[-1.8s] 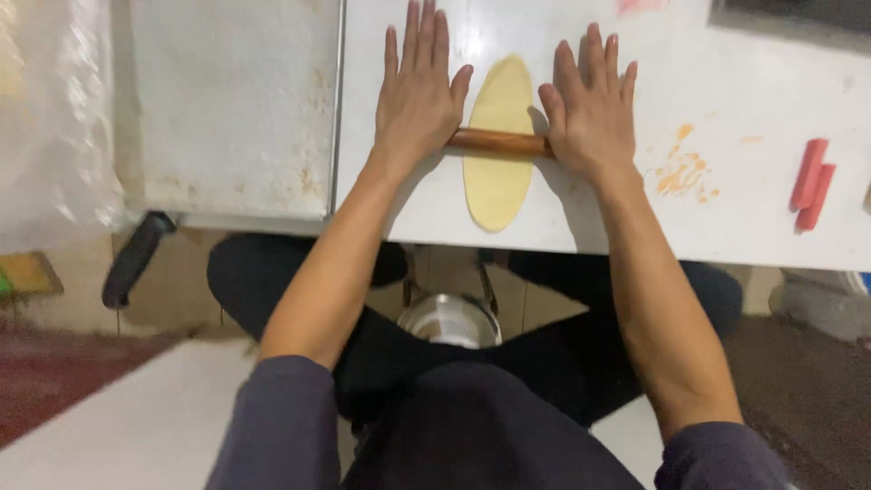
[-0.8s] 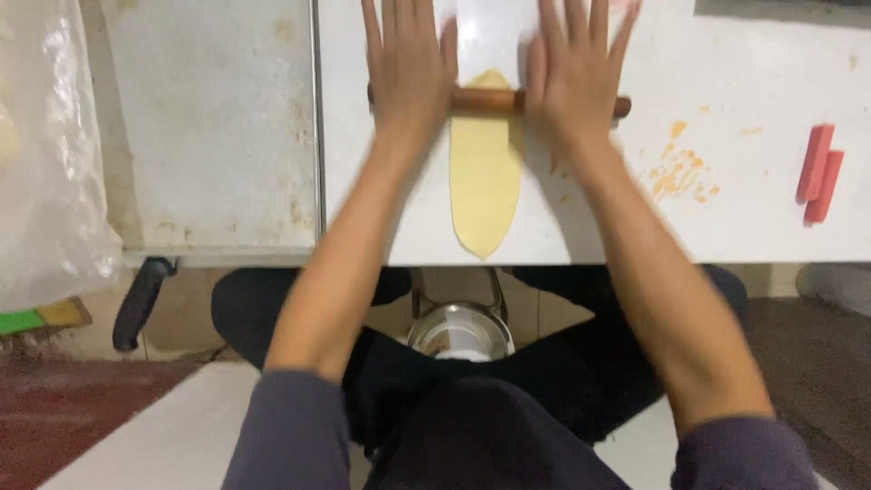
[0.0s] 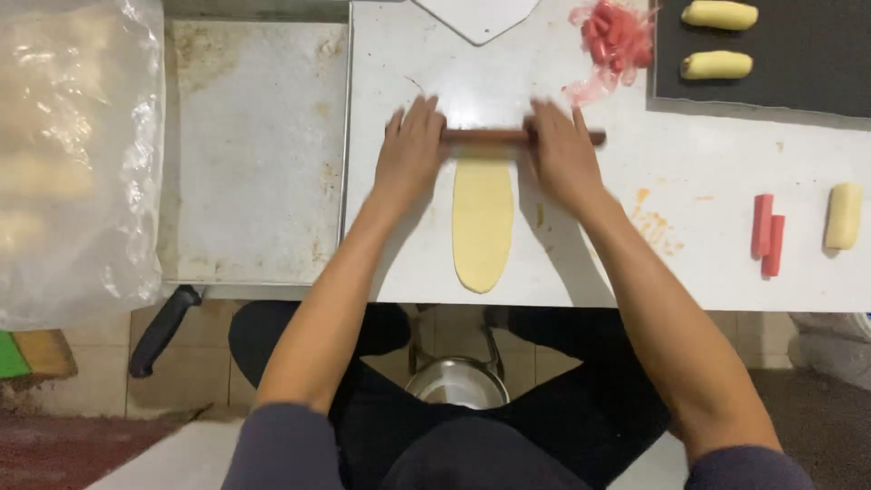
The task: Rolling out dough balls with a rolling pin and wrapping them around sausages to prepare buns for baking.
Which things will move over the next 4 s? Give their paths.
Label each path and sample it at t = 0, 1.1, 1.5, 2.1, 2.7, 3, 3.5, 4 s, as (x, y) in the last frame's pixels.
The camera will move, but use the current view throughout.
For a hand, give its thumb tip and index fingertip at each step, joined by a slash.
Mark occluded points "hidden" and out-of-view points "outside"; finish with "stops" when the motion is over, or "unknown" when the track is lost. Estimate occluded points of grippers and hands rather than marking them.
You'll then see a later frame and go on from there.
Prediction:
wooden rolling pin: (495, 137) (615, 173) (638, 160) stops
yellow dough piece: (482, 215) (482, 215) (476, 207) (476, 214) (491, 246) (507, 283) (488, 186) (482, 182)
left hand: (448, 140)/(439, 109) (415, 221)/(409, 195) (472, 148)/(472, 135) (472, 140)/(470, 138) (489, 223)/(493, 212) (488, 273)/(497, 261) (459, 184)/(452, 156) (462, 267)/(463, 244)
right hand: (538, 140)/(529, 109) (629, 232)/(641, 211) (484, 154)/(500, 129) (488, 154)/(490, 151) (526, 216)/(523, 213) (545, 265)/(539, 264) (531, 194)/(547, 158) (499, 272)/(500, 247)

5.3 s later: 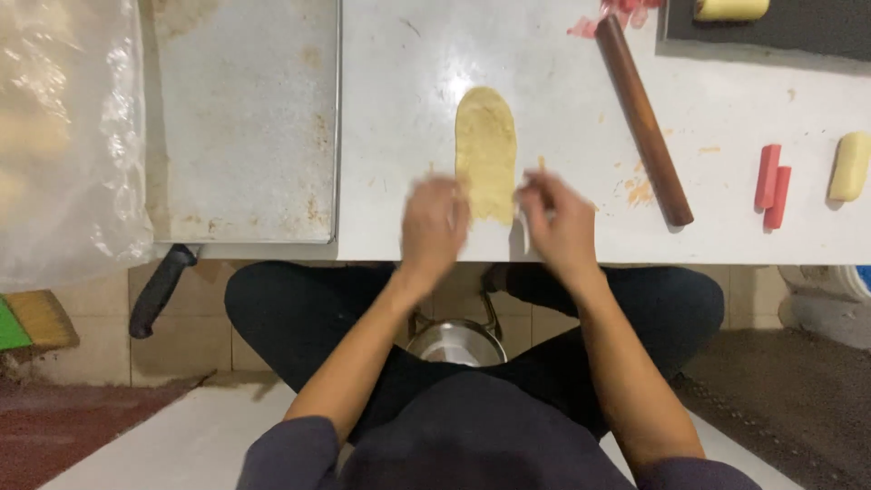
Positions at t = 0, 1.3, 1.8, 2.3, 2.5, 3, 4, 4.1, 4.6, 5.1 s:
red sausage: (768, 177) (768, 177) (768, 177) (691, 118) (517, 147) (493, 92) (465, 116) (462, 118) hidden hidden
left hand: (467, 204)/(465, 195) (469, 146)/(450, 105) (486, 161)/(468, 116) (453, 144)/(456, 122) (491, 142)/(497, 135) (480, 99)/(476, 88) (486, 136)/(479, 121) (488, 154)/(479, 124) (483, 151)/(483, 125) (485, 159)/(481, 130)
right hand: (527, 192)/(521, 174) (511, 165)/(536, 118) (690, 162)/(726, 131) (715, 117)/(732, 124) (526, 151)/(542, 135) (508, 100)/(511, 75) (494, 125)/(492, 111) (491, 143)/(489, 122) (495, 150)/(490, 132) (510, 151)/(499, 135)

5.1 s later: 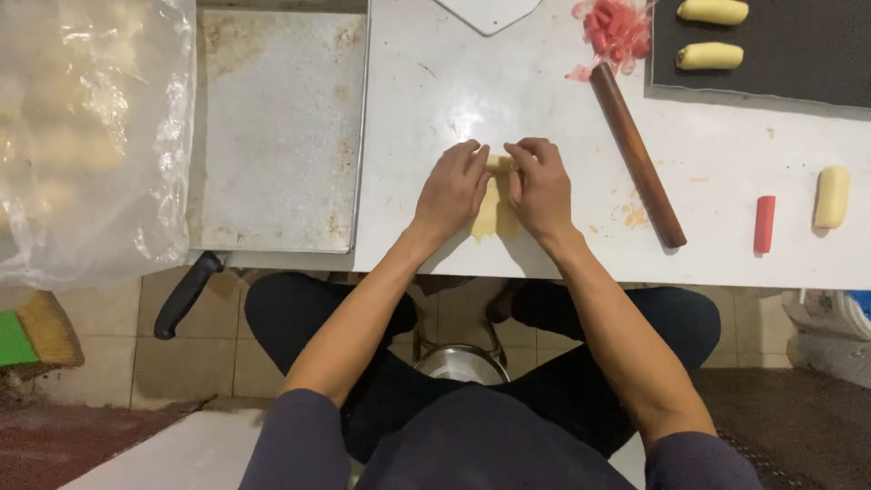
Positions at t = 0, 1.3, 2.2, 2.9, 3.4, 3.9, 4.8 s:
yellow dough piece: (497, 188) (493, 207) (476, 235) outside hidden hidden hidden
clear plastic sheet: (94, 143) (94, 143) (94, 143) (94, 143) (94, 143) (32, 129) outside
left hand: (490, 177)/(487, 151) (491, 242)/(489, 214) (440, 215)/(439, 199) (428, 200)/(419, 177) (213, 189)/(158, 166) unknown
right hand: (514, 170)/(504, 156) (511, 232)/(495, 217) (477, 248)/(482, 226) outside unknown

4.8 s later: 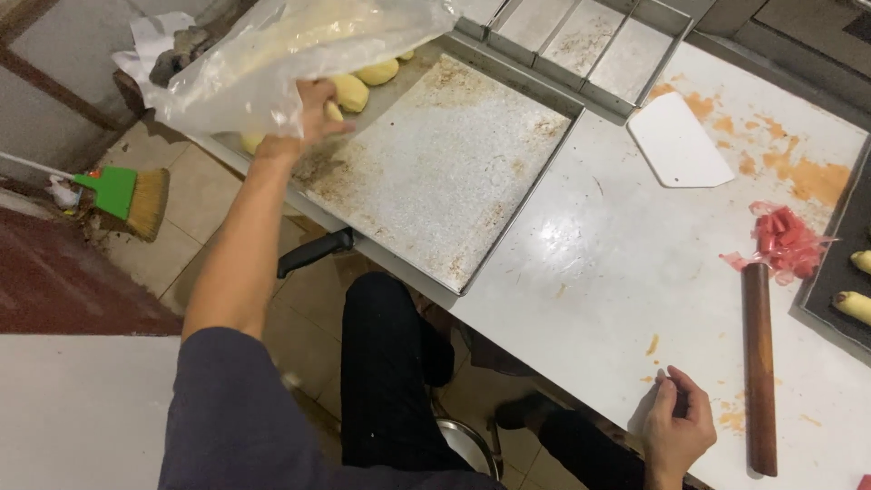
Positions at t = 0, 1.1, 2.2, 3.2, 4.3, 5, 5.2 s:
yellow dough piece: (329, 113) (558, 292) (560, 288) (538, 266) (614, 310) (603, 315) (617, 310)
clear plastic sheet: (293, 57) (421, 141) stops
left hand: (352, 129)/(341, 103) (567, 328)/(573, 286) (554, 233)/(569, 222) (553, 296)/(552, 243) (614, 319)/(627, 264) (596, 303)/(596, 287) (612, 308)/(613, 287)
right hand: (672, 383)/(670, 372) (659, 371)/(663, 361) (613, 282)/(607, 273) (588, 301)/(634, 283) (652, 357)/(653, 341) (641, 313)/(648, 302) (661, 310)/(679, 298)

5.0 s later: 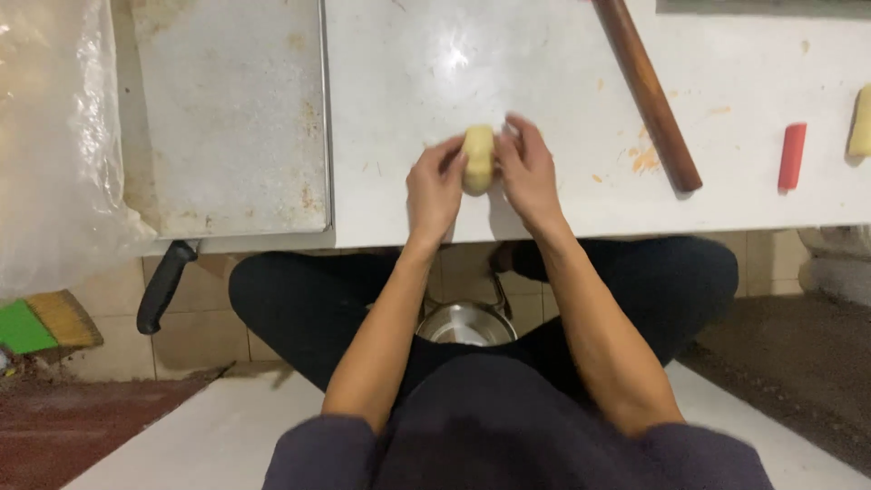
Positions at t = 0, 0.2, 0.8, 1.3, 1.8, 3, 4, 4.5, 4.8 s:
wooden rolling pin: (645, 84) (645, 84) (642, 77) (490, 167) (511, 209) (485, 56) (499, 174) (499, 228) (493, 140)
yellow dough piece: (478, 159) (485, 146) (487, 146) (480, 134) stops
left hand: (463, 152)/(457, 135) (479, 147)/(470, 124) (531, 201)/(509, 132) (478, 170)/(470, 152) (473, 236)/(459, 215) (449, 49)/(421, 12) (467, 169)/(435, 127) (435, 238)/(442, 220) (433, 125)/(426, 88)
right hand: (508, 133)/(514, 113) (521, 118)/(538, 89) (649, 131)/(670, 115) (517, 172)/(510, 148) (557, 204)/(568, 193) (515, 37)/outside (518, 165)/(528, 125) (537, 223)/(536, 210) (536, 121)/(526, 86)

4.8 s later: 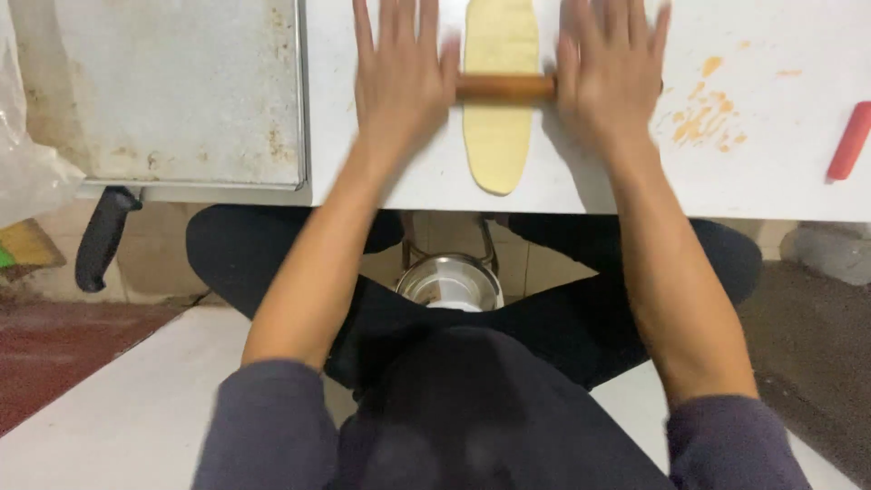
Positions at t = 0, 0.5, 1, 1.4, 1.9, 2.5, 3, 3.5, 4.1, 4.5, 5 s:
wooden rolling pin: (509, 87) (499, 185) (494, 206) (582, 91) (690, 33) stops
yellow dough piece: (499, 90) (499, 90) (499, 90) (499, 90) (492, 102) (490, 124) (515, 215) (506, 34) (495, 89) (488, 95) (488, 95)
left hand: (437, 61)/(432, 6) (439, 200)/(420, 145) (420, 215)/(425, 190) (418, 104)/(423, 67) (479, 14)/outside (488, 38)/(492, 30) (505, 173)/(512, 153) (475, 99)/(465, 91) (477, 208)/(480, 181) (473, 224)/(480, 195) (461, 189)/(459, 177)
right hand: (568, 70)/(564, 20) (526, 201)/(553, 150) (541, 212)/(546, 192) (629, 129)/(634, 108) (523, 24)/outside (537, 33)/(538, 35) (562, 171)/(562, 159) (556, 101)/(564, 95) (481, 212)/(485, 175) (482, 225)/(478, 185) (509, 200)/(510, 196)

